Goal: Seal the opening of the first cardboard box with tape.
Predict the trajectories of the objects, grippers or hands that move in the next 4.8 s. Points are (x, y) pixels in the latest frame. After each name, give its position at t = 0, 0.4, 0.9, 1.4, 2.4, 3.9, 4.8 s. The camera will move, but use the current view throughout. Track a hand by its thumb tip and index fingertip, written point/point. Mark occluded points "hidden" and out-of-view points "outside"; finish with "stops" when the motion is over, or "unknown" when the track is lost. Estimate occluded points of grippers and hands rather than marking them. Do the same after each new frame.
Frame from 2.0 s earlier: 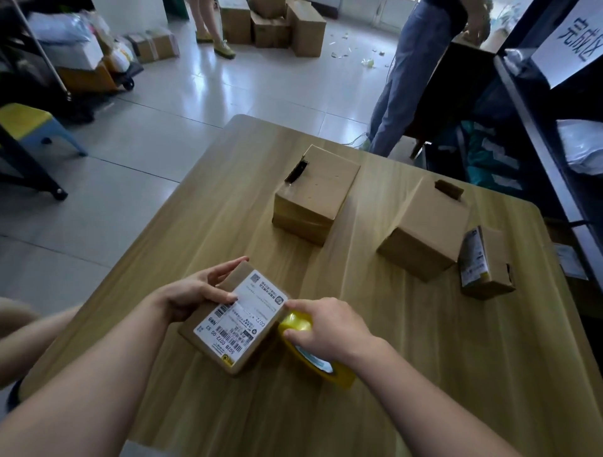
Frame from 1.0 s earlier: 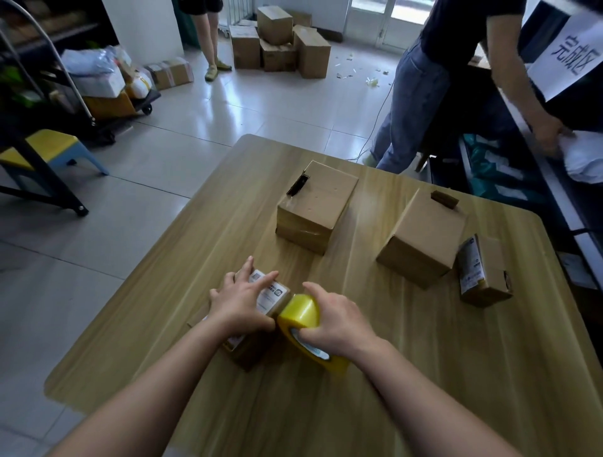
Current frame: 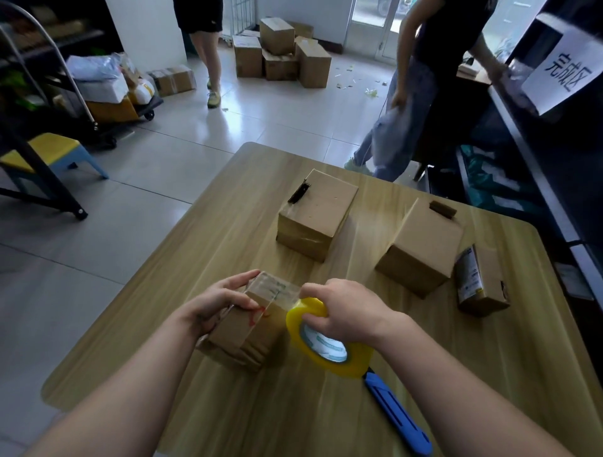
small cardboard box with white label and red mark: (250, 320) (239, 320) (231, 318) (249, 317) (222, 316) (225, 313) (248, 325)
yellowish packing tape roll: (327, 339) (319, 349) (311, 349) (304, 349) (303, 333) (286, 362) (279, 362)
left hand: (256, 309)/(265, 273) (243, 314)/(258, 278) (242, 310)/(255, 281) (278, 339)/(267, 268) (239, 309)/(248, 261) (258, 304)/(265, 258) (275, 321)/(267, 321)
right hand: (299, 311)/(295, 288) (290, 325)/(283, 295) (282, 329)/(277, 298) (276, 332)/(272, 296) (275, 323)/(278, 278) (250, 348)/(272, 304) (264, 346)/(276, 315)

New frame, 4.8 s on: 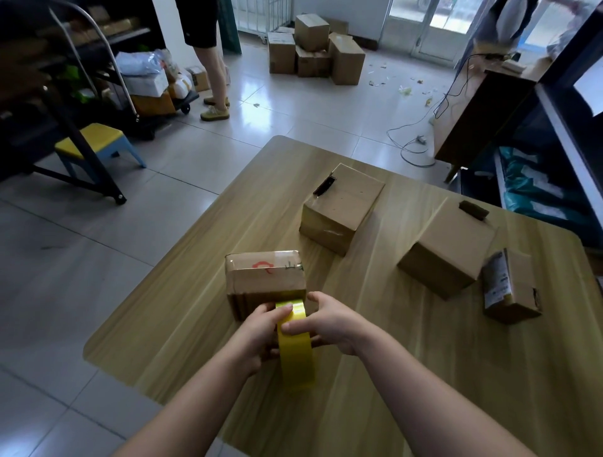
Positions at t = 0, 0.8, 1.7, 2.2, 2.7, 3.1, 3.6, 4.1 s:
yellowish packing tape roll: (295, 345) (301, 352) (298, 386) (299, 379) (298, 381) (299, 380) (295, 383) (292, 388)
blue utility knife: hidden (372, 346) (312, 291) (320, 290) (351, 316) (345, 315) (364, 302) (316, 310)
left hand: (293, 306)/(285, 306) (306, 311)/(298, 313) (309, 334)/(303, 332) (307, 329)/(305, 326) (308, 327)/(301, 325) (307, 328)/(302, 329) (306, 330)/(301, 329) (301, 335)/(299, 331)
right hand: (282, 328)/(295, 301) (357, 339)/(363, 332) (300, 295)/(309, 259) (313, 292)/(313, 281) (321, 309)/(316, 306) (327, 307)/(319, 305) (331, 308)/(337, 295) (293, 301)/(286, 262)

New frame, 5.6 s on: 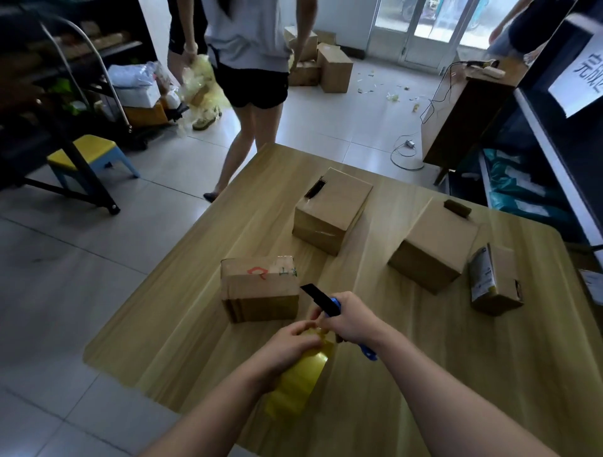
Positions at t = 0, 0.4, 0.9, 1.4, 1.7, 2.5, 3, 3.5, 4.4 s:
small cardboard box with white label and red mark: (260, 288) (260, 288) (260, 288) (260, 288) (260, 288) (318, 278) (332, 274) (324, 272) (326, 254)
yellowish packing tape roll: (300, 379) (298, 378) (304, 373) (284, 372) (284, 375) (286, 385) stops
blue utility knife: (341, 320) (348, 325) (362, 339) (361, 361) (356, 375) (365, 392) stops
left hand: (320, 342)/(322, 328) (324, 341)/(325, 324) (335, 357)/(316, 308) (319, 407)/(324, 351) (329, 386)/(316, 350) (292, 276)/(295, 274) (301, 288)/(315, 284) (320, 299)/(309, 282) (328, 280)/(319, 255)
right hand: (318, 323)/(314, 320) (319, 325)/(315, 322) (329, 328)/(334, 331) (344, 351)/(357, 353) (338, 378)/(354, 358) (335, 259)/(339, 279) (354, 283)/(348, 294) (341, 288)/(350, 289) (335, 269)/(346, 262)

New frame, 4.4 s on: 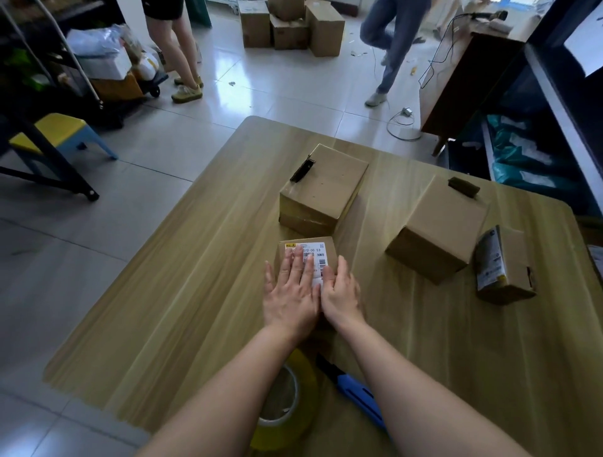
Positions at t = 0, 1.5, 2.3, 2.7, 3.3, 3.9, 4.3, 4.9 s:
small cardboard box with white label and red mark: (307, 273) (329, 278) (327, 301) (328, 304) (330, 303) (313, 294) stops
left hand: (318, 281)/(307, 249) (291, 219)/(303, 253) (322, 260)/(313, 237) (346, 280)/(343, 241) (362, 279)/(359, 242) (323, 249)/(318, 234) (306, 243)/(297, 227) (289, 248)/(276, 250)
right hand: (327, 265)/(340, 254) (362, 234)/(354, 272) (349, 255)/(360, 269) (342, 247)/(346, 246) (354, 234)/(340, 242) (326, 244)/(331, 256) (318, 240)/(325, 250) (333, 249)/(328, 259)

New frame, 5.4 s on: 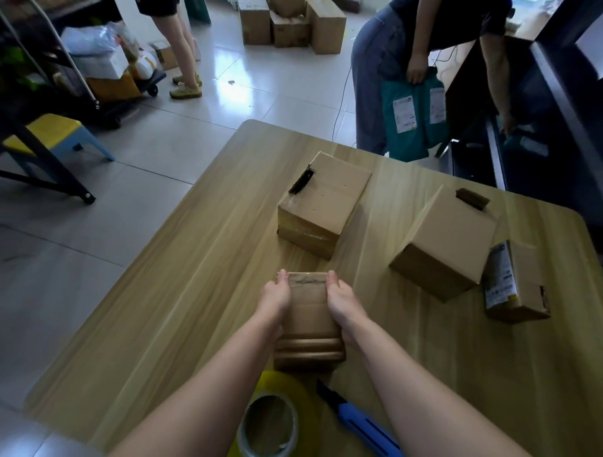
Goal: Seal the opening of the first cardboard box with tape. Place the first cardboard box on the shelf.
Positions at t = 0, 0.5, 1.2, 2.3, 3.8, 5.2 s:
small cardboard box with white label and red mark: (309, 320) (316, 284) (340, 289) outside hidden hidden
left hand: (282, 268)/(281, 283) (295, 240)/(281, 234) (311, 271)/(315, 261) outside unknown
right hand: (332, 270)/(324, 283) (346, 252)/(341, 251) (370, 279)/(374, 275) outside unknown

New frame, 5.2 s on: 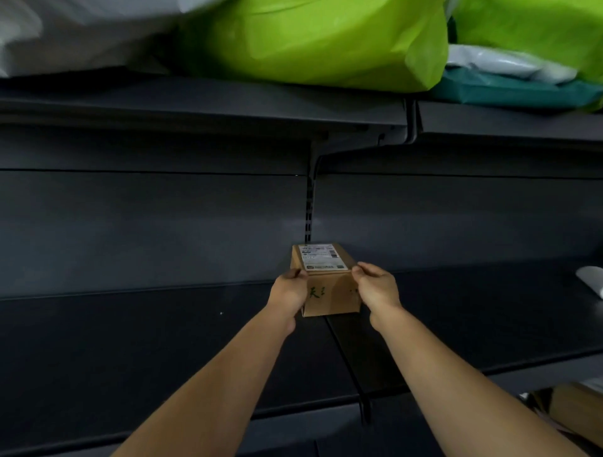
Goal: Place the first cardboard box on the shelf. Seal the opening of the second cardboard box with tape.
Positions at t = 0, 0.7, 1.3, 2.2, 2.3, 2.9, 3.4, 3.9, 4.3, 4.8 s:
left hand: (302, 272)/(305, 269) (240, 260)/(245, 266) outside/(12, 309) unknown
right hand: (354, 266)/(358, 260) (280, 243)/(291, 232) (66, 297)/(67, 291) unknown

